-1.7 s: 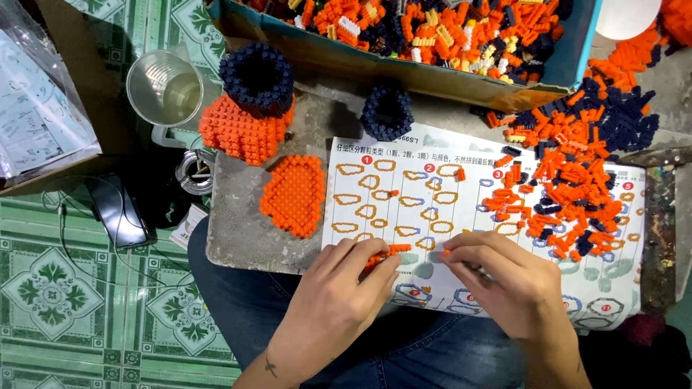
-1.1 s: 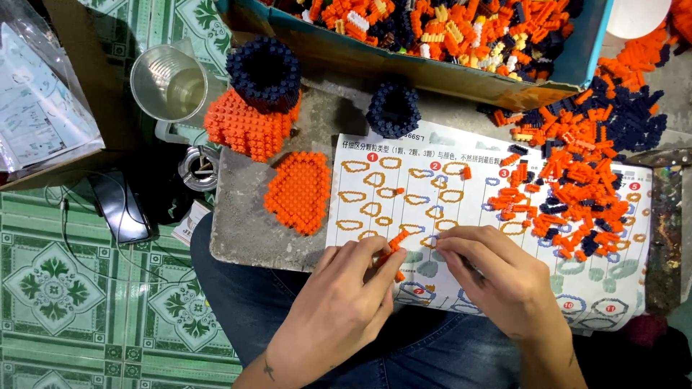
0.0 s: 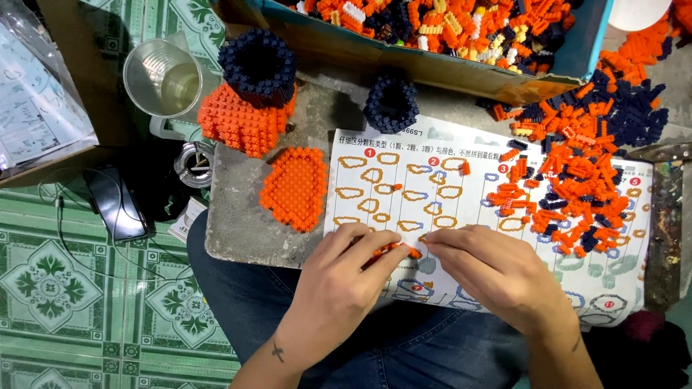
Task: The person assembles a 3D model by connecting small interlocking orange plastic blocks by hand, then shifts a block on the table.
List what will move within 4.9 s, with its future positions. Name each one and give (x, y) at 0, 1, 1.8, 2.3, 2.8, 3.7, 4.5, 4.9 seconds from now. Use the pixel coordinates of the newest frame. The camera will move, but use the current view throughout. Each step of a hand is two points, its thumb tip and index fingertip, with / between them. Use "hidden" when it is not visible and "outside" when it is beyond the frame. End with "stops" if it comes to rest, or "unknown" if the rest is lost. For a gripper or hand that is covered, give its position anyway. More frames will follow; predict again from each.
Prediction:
orange block chain: (391, 250) (390, 245) (386, 246) (385, 249) (404, 259) (405, 247) (399, 247) (397, 244)
small orange block: hidden hidden hidden hidden hidden (498, 196) (507, 187) (474, 211)
left hand: (388, 269)/(405, 245) (401, 259)/(402, 242) (398, 260)/(402, 242) (398, 261)/(402, 245) (401, 278)/(400, 249) (404, 269)/(395, 242) (401, 274)/(400, 252) (397, 269)/(397, 252)
right hand: (440, 264)/(433, 249) (431, 268)/(428, 257) (429, 265)/(423, 252) (426, 273)/(421, 257) (422, 248)/(403, 225) (500, 215)/(502, 190) (524, 195)/(517, 180) (482, 219)/(485, 204)

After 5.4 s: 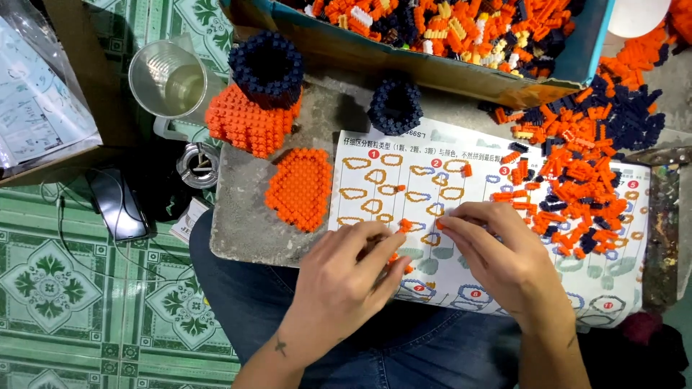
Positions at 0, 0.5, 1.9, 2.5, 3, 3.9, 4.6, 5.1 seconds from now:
orange block chain: (398, 251) (406, 233) (378, 261) (339, 325) (337, 335) (352, 316) (399, 262) (405, 262)
small orange block: (440, 225) (416, 226) hidden hidden hidden hidden hidden hidden
left hand: (401, 259)/(399, 236) (394, 257)/(404, 239) (367, 283)/(375, 270) (341, 347)/(348, 321) (340, 356)/(347, 333) (356, 334)/(349, 321) (375, 301)/(362, 301) (379, 311)/(363, 314)
right hand: (449, 235)/(444, 219) (429, 237)/(424, 221) (397, 272)/(389, 257) (359, 321)/(347, 306) (359, 331)/(348, 317) (373, 308)/(361, 293) (425, 258)/(417, 233) (435, 258)/(423, 229)

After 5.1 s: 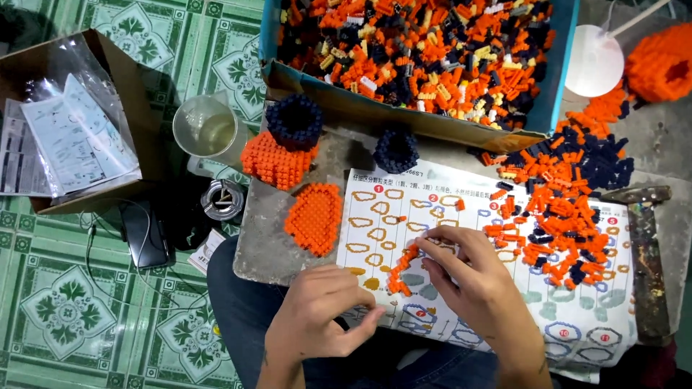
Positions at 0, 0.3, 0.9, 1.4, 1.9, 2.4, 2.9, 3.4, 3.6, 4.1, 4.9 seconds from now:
orange block chain: (400, 269) (400, 264) (393, 252) (391, 250) (390, 248) (389, 246) stops
left hand: (377, 309)/(364, 310) (381, 311)/(369, 310) (378, 281)/(370, 266) (375, 271)/(369, 263) (375, 269)/(369, 260) (371, 269)/(367, 259) stops
right hand: (426, 266)/(415, 240) (423, 255)/(416, 233) (423, 241)/(419, 223) (420, 240)/(417, 224) (420, 239)/(417, 224) (421, 237)/(416, 222) (420, 235)/(417, 219) (421, 234)/(417, 218) (422, 237)/(419, 219) stops

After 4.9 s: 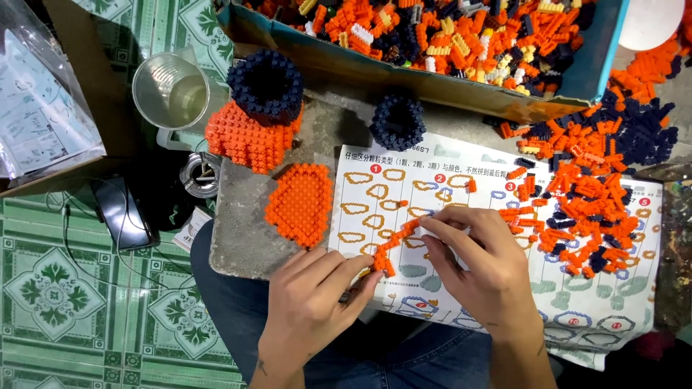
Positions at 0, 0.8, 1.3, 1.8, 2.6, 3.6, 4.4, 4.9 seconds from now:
orange block chain: (390, 244) (394, 244) (387, 241) (395, 240) (416, 282) (402, 278) (415, 266) (409, 247)
small orange block: hidden hidden (527, 233) (496, 249) (446, 274) (441, 271) hidden hidden
left hand: (371, 273)/(366, 261) (374, 275)/(368, 268) (388, 280)/(380, 276) (404, 284)/(408, 270) (430, 301)/(434, 282) (429, 302)/(433, 280) (398, 305)/(412, 286) (388, 293)/(396, 273)
right hand: (430, 242)/(423, 220) (495, 275)/(497, 262) (534, 250)/(541, 230) (482, 283)/(485, 273) (452, 289)/(456, 281) (443, 296)/(445, 275) (444, 313)/(440, 294) (411, 295)/(410, 279)

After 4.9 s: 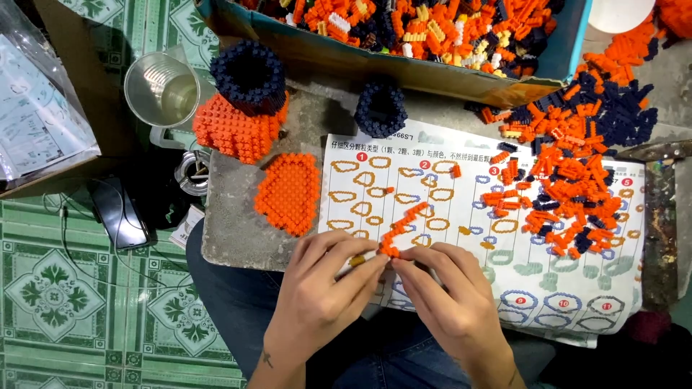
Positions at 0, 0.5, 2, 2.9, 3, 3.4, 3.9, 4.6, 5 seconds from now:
left hand: (378, 275)/(384, 255) (384, 270)/(385, 256) (387, 266)/(389, 253) (387, 269)/(394, 252) (390, 267)/(395, 253) (394, 269)/(395, 255) stops
right hand: (402, 277)/(399, 261) (410, 286)/(405, 268) (436, 269)/(440, 255) (422, 271)/(427, 265) (418, 273)/(422, 267) (414, 274)/(417, 266) stops

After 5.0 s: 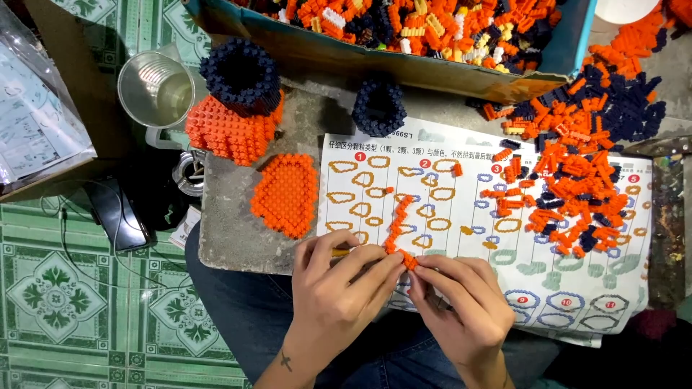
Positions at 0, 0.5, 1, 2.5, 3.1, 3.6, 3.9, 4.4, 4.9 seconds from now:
small orange block: (457, 170) (457, 170) (457, 170) (457, 170) (457, 170) (460, 170) (457, 224) (433, 254) (424, 261)
right hand: (411, 278)/(417, 270) (413, 282)/(416, 270) (414, 281)/(414, 272) (409, 281)/(419, 266) (507, 209)/(520, 185) (460, 177)/(456, 162) (460, 233)/(464, 225) (443, 269)/(442, 253) (434, 276)/(436, 268)

